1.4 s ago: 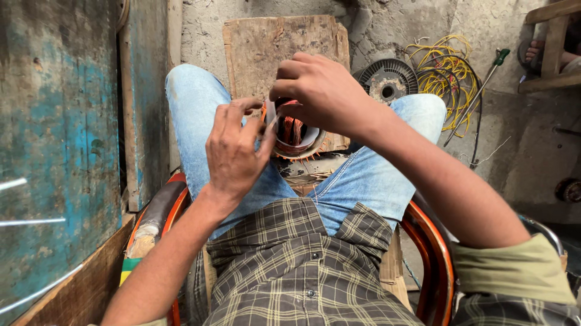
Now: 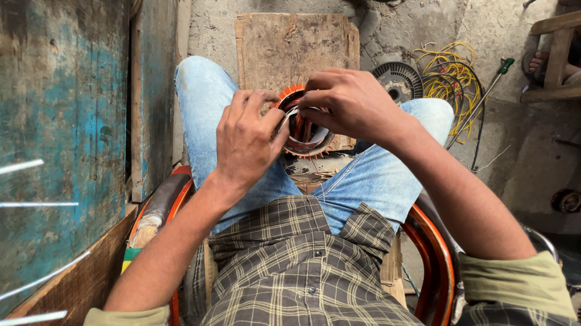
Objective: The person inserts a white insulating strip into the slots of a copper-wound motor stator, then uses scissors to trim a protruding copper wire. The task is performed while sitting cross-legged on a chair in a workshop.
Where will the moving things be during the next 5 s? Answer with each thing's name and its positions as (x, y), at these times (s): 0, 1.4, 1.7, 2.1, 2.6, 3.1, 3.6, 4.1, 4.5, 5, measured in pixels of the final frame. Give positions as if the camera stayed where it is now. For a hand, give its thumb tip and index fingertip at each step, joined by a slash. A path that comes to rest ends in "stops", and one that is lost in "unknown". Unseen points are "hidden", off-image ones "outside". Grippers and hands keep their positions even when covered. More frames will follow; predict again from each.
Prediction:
white insulating strip: (296, 116) (309, 116) (308, 117) (309, 114) (309, 114) (307, 114) (310, 116) (298, 113) stops
left hand: (287, 123)/(279, 115) (292, 132)/(283, 109) (293, 132)/(283, 108) (287, 120)/(281, 111) (298, 159)/(303, 139) (290, 157)/(303, 144) (294, 163)/(305, 146) (291, 137)/(283, 105) (299, 140)/(285, 82) (296, 139)/(290, 73)
right hand: (306, 117)/(306, 105) (324, 151)/(319, 140) (321, 150)/(319, 139) (319, 151)/(315, 142) (317, 148)/(316, 138) (317, 147)/(313, 138) (319, 153)/(319, 139) (309, 154)/(300, 123) (317, 153)/(304, 129) (315, 155)/(304, 131)

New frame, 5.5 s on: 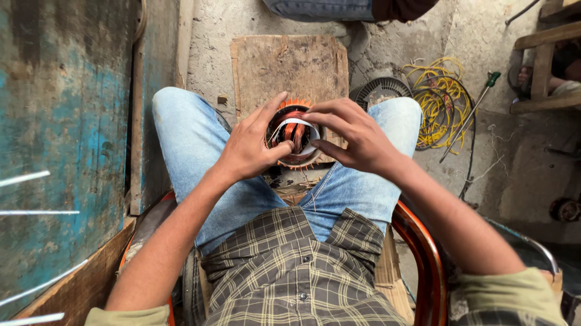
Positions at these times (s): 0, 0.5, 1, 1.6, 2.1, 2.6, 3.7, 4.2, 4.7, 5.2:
white insulating strip: (296, 127) (297, 125) (296, 127) (313, 130) (313, 135) (295, 129) (300, 132) (293, 144) stops
left hand: (288, 147)/(283, 90) (290, 148)/(283, 91) (294, 148)/(294, 96) (307, 125)/(308, 119) (306, 121)/(292, 61) (275, 143)/(269, 131) (284, 139)/(277, 137) (270, 150)/(262, 136) (246, 152)/(241, 145) (244, 143)/(239, 139)
right hand: (312, 147)/(304, 118) (313, 138)/(310, 126) (311, 135)/(312, 128) (317, 131)/(318, 122) (315, 130)/(320, 121) (308, 174)/(308, 147) (306, 173)/(308, 152) (316, 156)/(316, 134) outside outside

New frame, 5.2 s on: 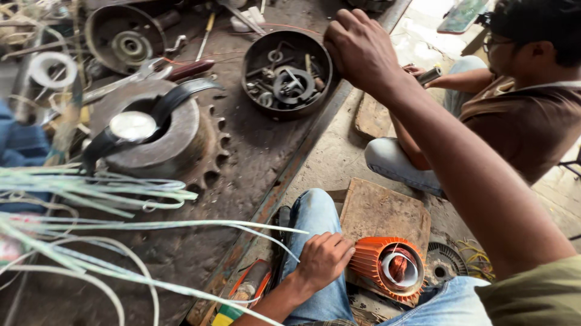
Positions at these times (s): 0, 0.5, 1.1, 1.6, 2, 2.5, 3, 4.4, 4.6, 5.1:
thin copper wire: (304, 30) (310, 39) (361, 141) (408, 235) (389, 215) (452, 253) (441, 228) (474, 312) (506, 322) outside
left hand: (354, 252)/(350, 246) (355, 252)/(351, 248) (352, 249)/(352, 245) (415, 228)/(409, 204) (390, 229)/(393, 224) (350, 216)/(352, 216) (368, 208)/(368, 201) (372, 77)/(365, 69) (378, 87)/(373, 76) (429, 323)/outside
right hand: (328, 41)/(336, 41) (329, 49)/(331, 47) (445, 37)/(437, 35) (412, 235)/(400, 232) (436, 251)/(419, 242) outside outside outside outside outside

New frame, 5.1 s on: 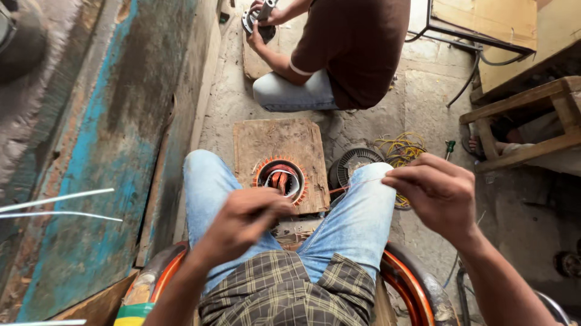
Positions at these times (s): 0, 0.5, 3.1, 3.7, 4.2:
thin copper wire: (340, 190) (281, 209) hidden hidden (219, 137)
large metal scissors: hidden hidden hidden outside (210, 125)
left hand: (285, 206)/(290, 212) (101, 258)/(107, 239) (267, 202)/(263, 197) (211, 160)/(211, 157) (212, 133)/(216, 129)
right hand: (386, 178)/(390, 170) (438, 177)/(440, 175) outside outside (231, 136)/(230, 121)

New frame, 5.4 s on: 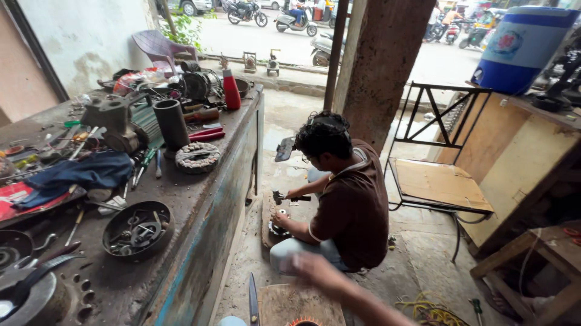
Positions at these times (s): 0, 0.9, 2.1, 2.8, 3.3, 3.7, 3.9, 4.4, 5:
right hand: (299, 257)/(290, 252) (345, 313)/(328, 302) outside outside outside outside outside outside outside

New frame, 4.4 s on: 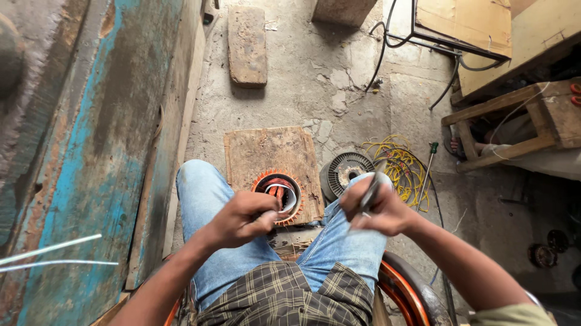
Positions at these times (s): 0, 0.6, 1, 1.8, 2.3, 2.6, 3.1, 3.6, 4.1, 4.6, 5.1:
thin copper wire: (280, 212) (291, 218) (303, 240) (283, 233) (295, 231) (293, 236) (295, 231) (304, 228) (303, 233) (301, 223) (307, 245)
large metal scissors: (369, 196) (314, 221) (331, 226) (347, 211) (318, 231) (329, 217) (330, 203) (352, 196) (339, 208) (321, 223) (340, 214)
left hand: (280, 223)/(267, 226) (286, 226)/(275, 226) (289, 247)/(276, 247) (283, 229)/(267, 233) (298, 237)/(281, 232) (281, 236)/(264, 238) (291, 233)/(273, 240) (295, 236)/(277, 241) (293, 238)/(277, 244) (299, 230)/(292, 225) (297, 251)/(289, 245)
right hand: (344, 222)/(351, 216) (303, 224)/(308, 230) (328, 238)/(335, 223) (337, 199)/(343, 208) (304, 228)/(314, 238) (326, 222)/(337, 212) (307, 238)/(317, 223) (325, 232)/(336, 215) (322, 247)/(331, 227) (310, 228)/(313, 232) (340, 234)/(342, 227)

